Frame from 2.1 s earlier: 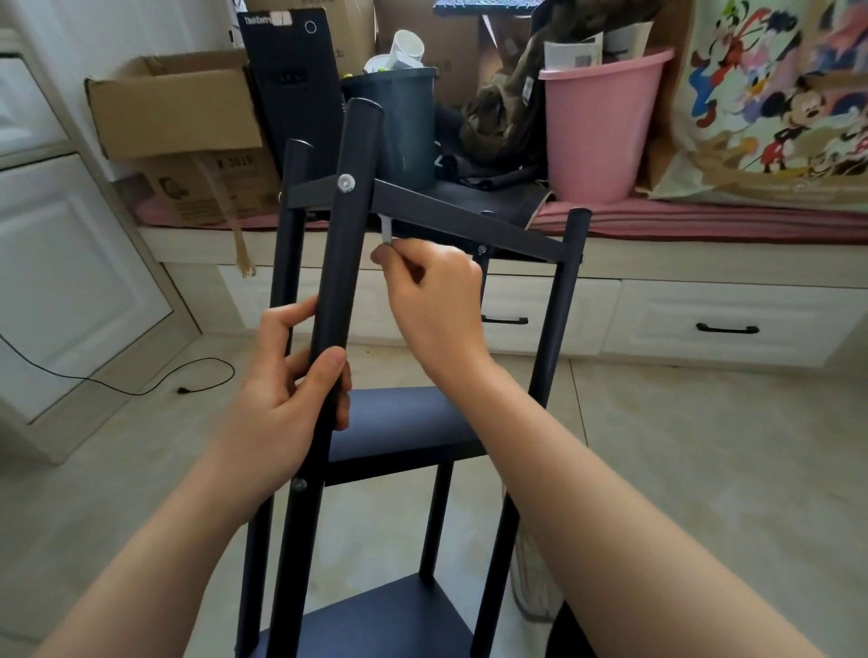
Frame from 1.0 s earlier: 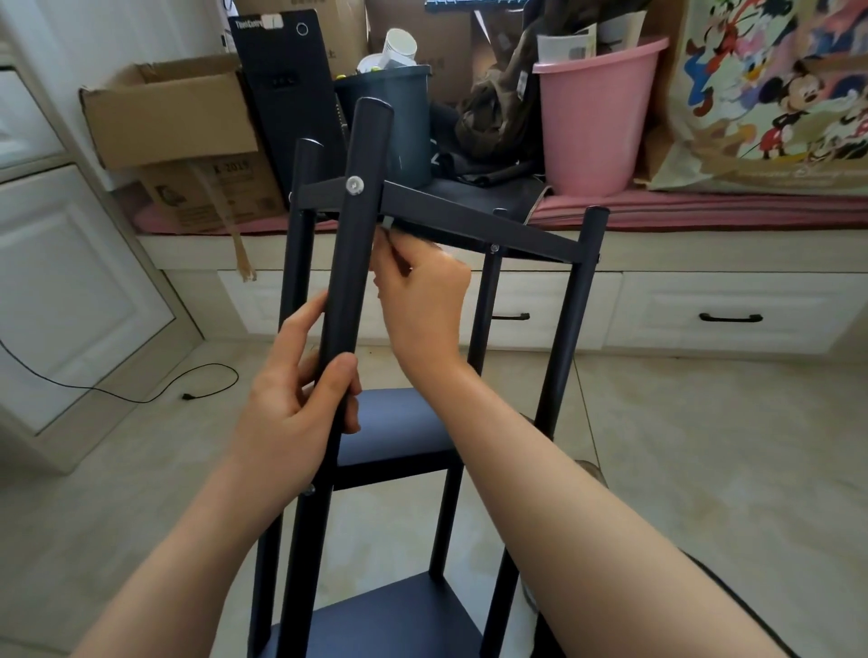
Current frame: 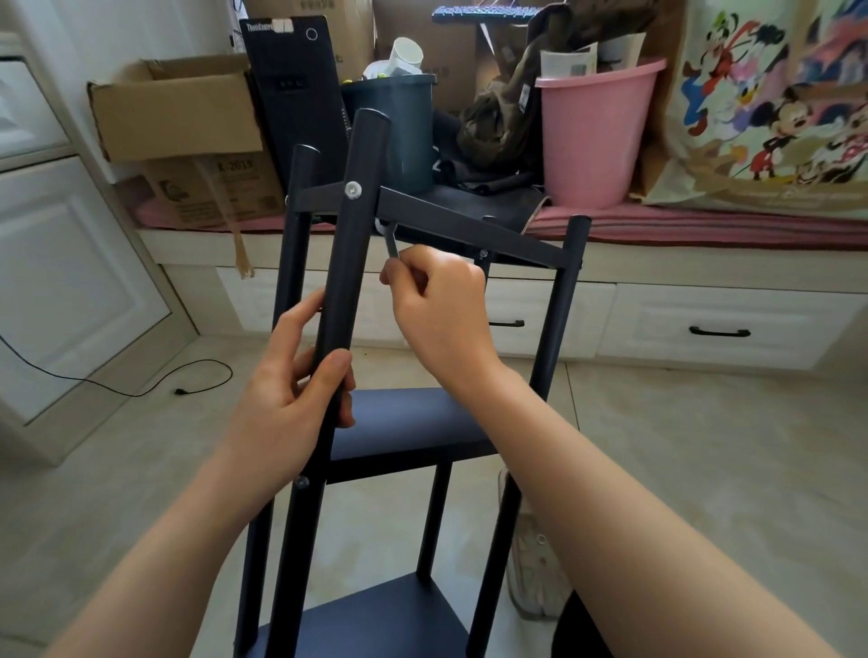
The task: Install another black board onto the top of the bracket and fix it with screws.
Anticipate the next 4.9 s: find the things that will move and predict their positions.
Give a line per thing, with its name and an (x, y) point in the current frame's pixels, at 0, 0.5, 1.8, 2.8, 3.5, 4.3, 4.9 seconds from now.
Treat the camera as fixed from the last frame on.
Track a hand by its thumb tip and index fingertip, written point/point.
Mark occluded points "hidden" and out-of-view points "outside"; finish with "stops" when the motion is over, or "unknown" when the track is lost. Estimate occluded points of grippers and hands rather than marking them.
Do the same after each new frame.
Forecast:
black three-tier shelf rack: (401, 427) (398, 425) (396, 425) (368, 431) (380, 430) (433, 471) (447, 476)
small silver wrench: (392, 247) (498, 300) (504, 307) (427, 304) (420, 280) (423, 277) (437, 262)
left hand: (341, 346)/(338, 283) (328, 360)/(302, 280) (272, 364)/(247, 311) (493, 424)/(484, 391) (423, 374)/(432, 363) (413, 371)/(413, 347) (419, 385)/(421, 362)
right hand: (398, 262)/(386, 284) (503, 311)/(487, 325) (501, 321)/(488, 332) (435, 318)/(421, 331) (422, 301)/(403, 316) (427, 297)/(411, 313) (443, 276)/(431, 298)

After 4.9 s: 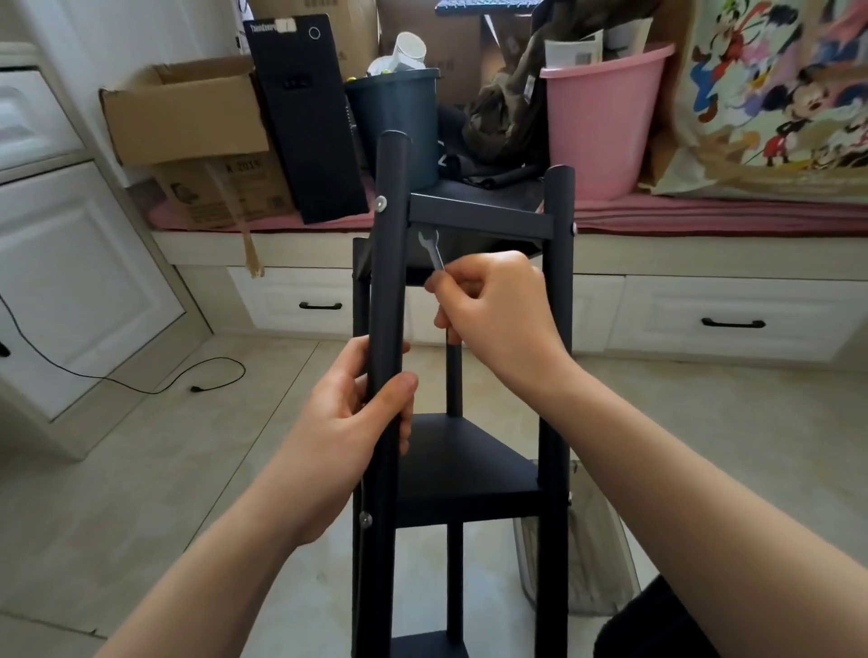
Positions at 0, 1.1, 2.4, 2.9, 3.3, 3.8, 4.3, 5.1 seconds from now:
black three-tier shelf rack: (445, 468) (450, 474) (456, 474) (460, 475) (462, 476) (460, 475) (462, 476) (466, 480)
small silver wrench: (435, 258) (418, 243) (442, 246) (438, 245) (434, 242) (450, 255) (452, 249) (445, 247)
left hand: (416, 379)/(419, 357) (416, 384)/(425, 357) (424, 389)/(435, 354) (428, 391)/(438, 355) (436, 384)/(438, 357) (426, 389)/(436, 354) (429, 387)/(439, 352) (439, 393)/(447, 364)
right hand: (441, 271)/(430, 293) (414, 253)/(409, 291) (444, 259)/(433, 281) (434, 254)/(429, 282) (431, 249)/(428, 283) (450, 269)/(444, 298) (457, 264)/(448, 283) (436, 257)/(441, 299)

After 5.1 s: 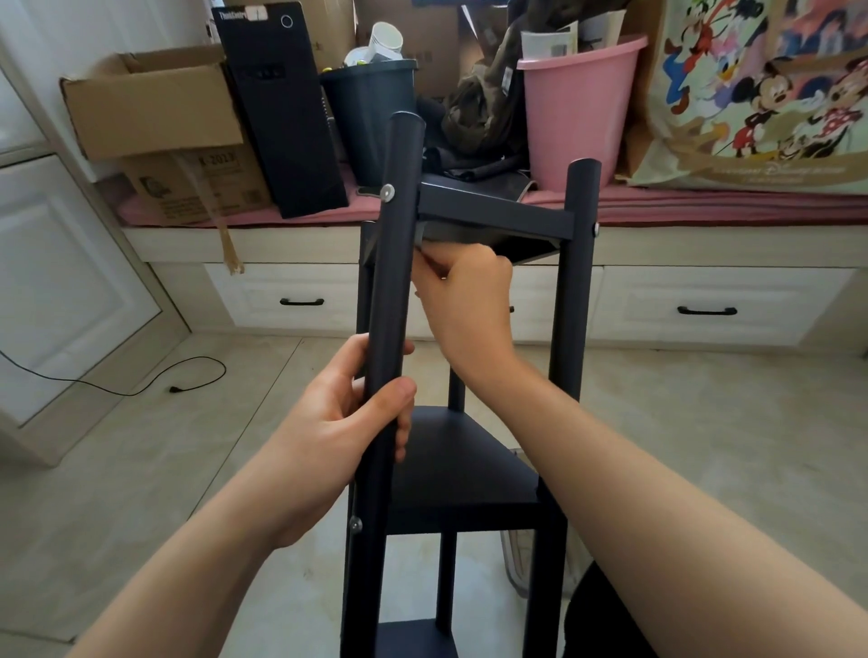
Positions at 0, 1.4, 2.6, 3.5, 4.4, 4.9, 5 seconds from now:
black three-tier shelf rack: (442, 465) (420, 451) (406, 404) (375, 414) (399, 428) (399, 437) (400, 436)
small silver wrench: (419, 236) (502, 247) (480, 223) (395, 237) (425, 260) (407, 245) (403, 241)
left hand: (414, 381)/(422, 352) (377, 355)/(385, 330) (331, 338)/(330, 303) (406, 344)/(405, 334) (397, 353)/(410, 348) (382, 359)/(399, 354) (381, 359)/(397, 354)
right hand: (412, 247)/(416, 288) (490, 267)/(491, 281) (461, 255)/(447, 261) (390, 270)/(370, 274) (415, 281)/(399, 293) (404, 263)/(385, 282) (400, 262)/(383, 279)

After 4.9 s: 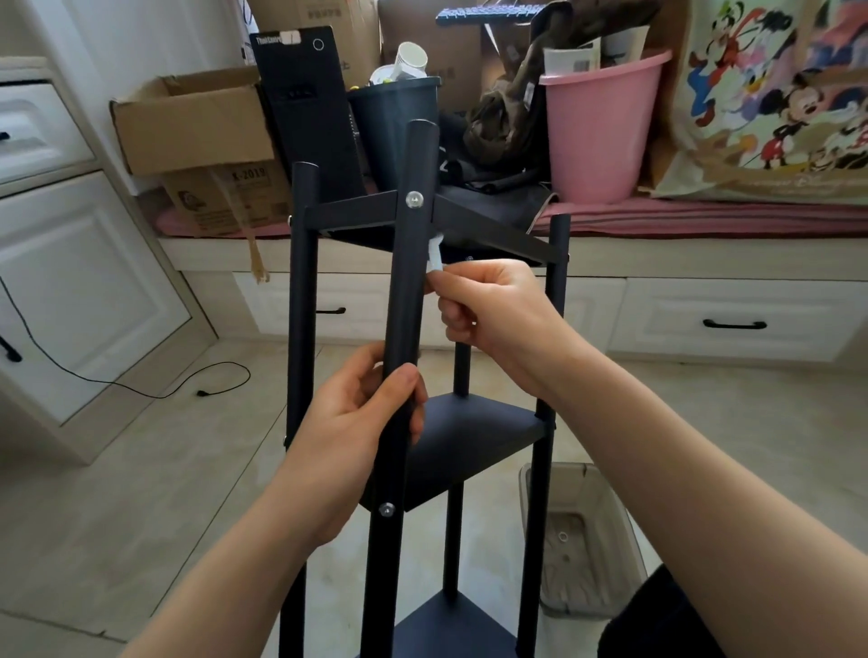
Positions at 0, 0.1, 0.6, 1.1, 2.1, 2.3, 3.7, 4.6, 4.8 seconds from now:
right hand: (432, 276)/(414, 294) (428, 275)/(413, 292) (425, 258)/(411, 282) (415, 260)/(404, 283) (441, 279)/(425, 300) (448, 269)/(429, 287) (418, 248)/(411, 286) (441, 268)/(425, 288) (438, 261)/(422, 280)

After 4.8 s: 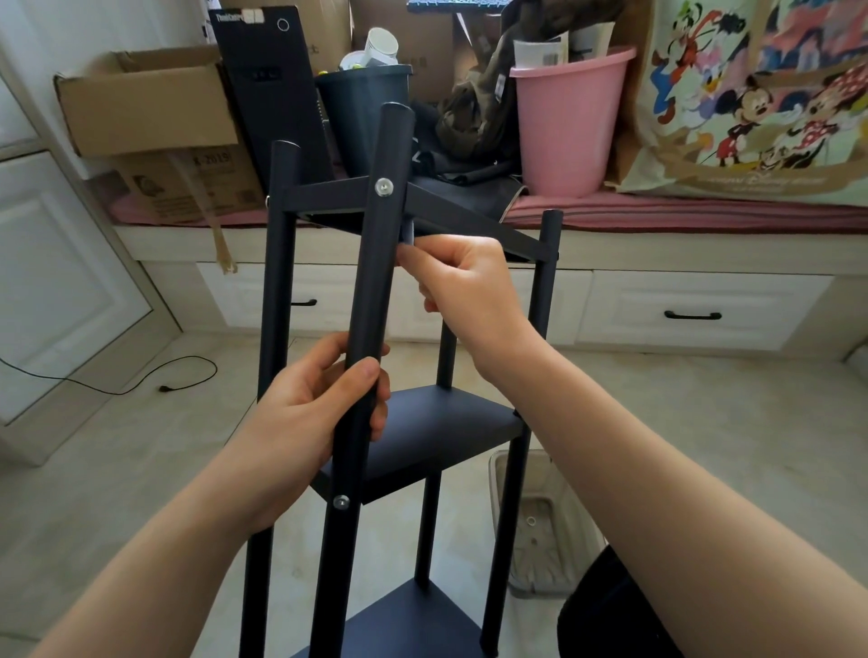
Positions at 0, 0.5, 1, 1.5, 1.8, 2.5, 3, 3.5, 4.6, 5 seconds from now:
black three-tier shelf rack: (400, 436) (400, 438) (396, 438) (390, 437) (390, 436) (384, 435) (380, 427) (345, 423) (375, 415) (340, 423)
small silver wrench: (408, 235) (409, 233) (412, 244) (415, 254) (417, 260) (530, 318) (510, 310) (465, 309) (464, 301) (422, 309)
left hand: (373, 365)/(394, 352) (377, 368)/(397, 358) (376, 370)/(394, 365) (371, 365)/(388, 363) (375, 355)/(390, 354) (362, 350)/(367, 350) (318, 359)/(327, 335) (223, 359)/(224, 336) (319, 377)/(242, 324) (466, 404)/(458, 381)
right hand: (399, 247)/(383, 266) (402, 249)/(384, 266) (387, 249)/(374, 274) (390, 248)/(380, 278) (418, 282)/(407, 303) (525, 338)/(517, 340) (508, 321)/(498, 332) (467, 324)/(459, 344) (467, 315)/(454, 328) (429, 326)/(415, 335)

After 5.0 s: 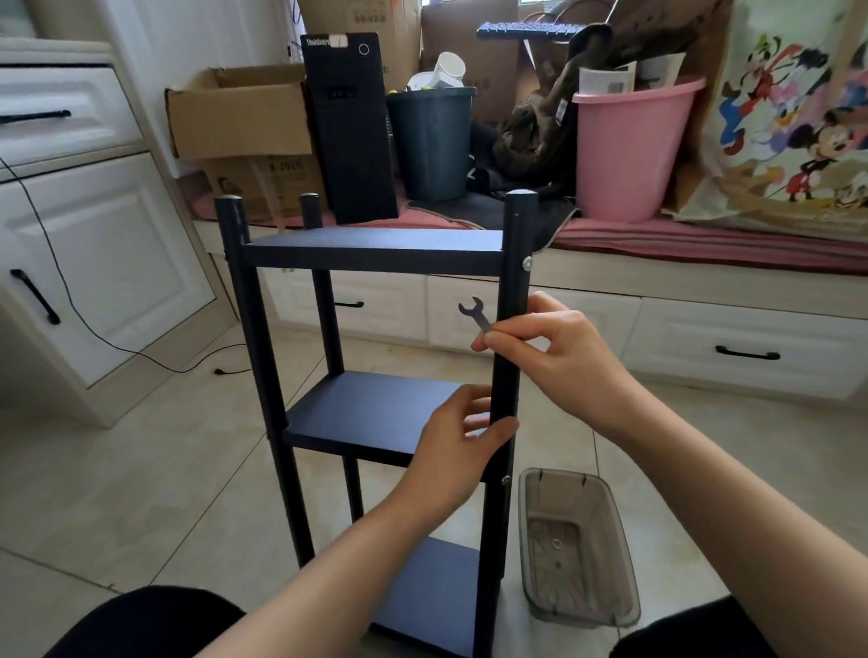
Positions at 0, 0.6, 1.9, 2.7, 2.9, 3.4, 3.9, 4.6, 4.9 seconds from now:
black three-tier shelf rack: (393, 417) (399, 414) (464, 456) (478, 464) (478, 465) (479, 469) (483, 469) (492, 473) (496, 474)
small silver wrench: (480, 319) (450, 291) (480, 287) (474, 261) (475, 259) (468, 259) (470, 255) (502, 266) (502, 261)
left hand: (511, 413)/(505, 391) (506, 388)/(499, 363) (438, 368)/(461, 355) (447, 378)/(467, 364) (448, 381)/(469, 365) (451, 382)/(472, 370) (456, 380)/(476, 368) (466, 387)/(487, 372) (470, 387)/(491, 370)
right hand: (485, 335)/(471, 343) (451, 310)/(436, 315) (479, 308)/(464, 330) (470, 276)/(452, 288) (474, 273)/(455, 287) (462, 272)/(444, 284) (462, 265)/(447, 284) (503, 284)/(479, 290) (493, 274)/(475, 282)

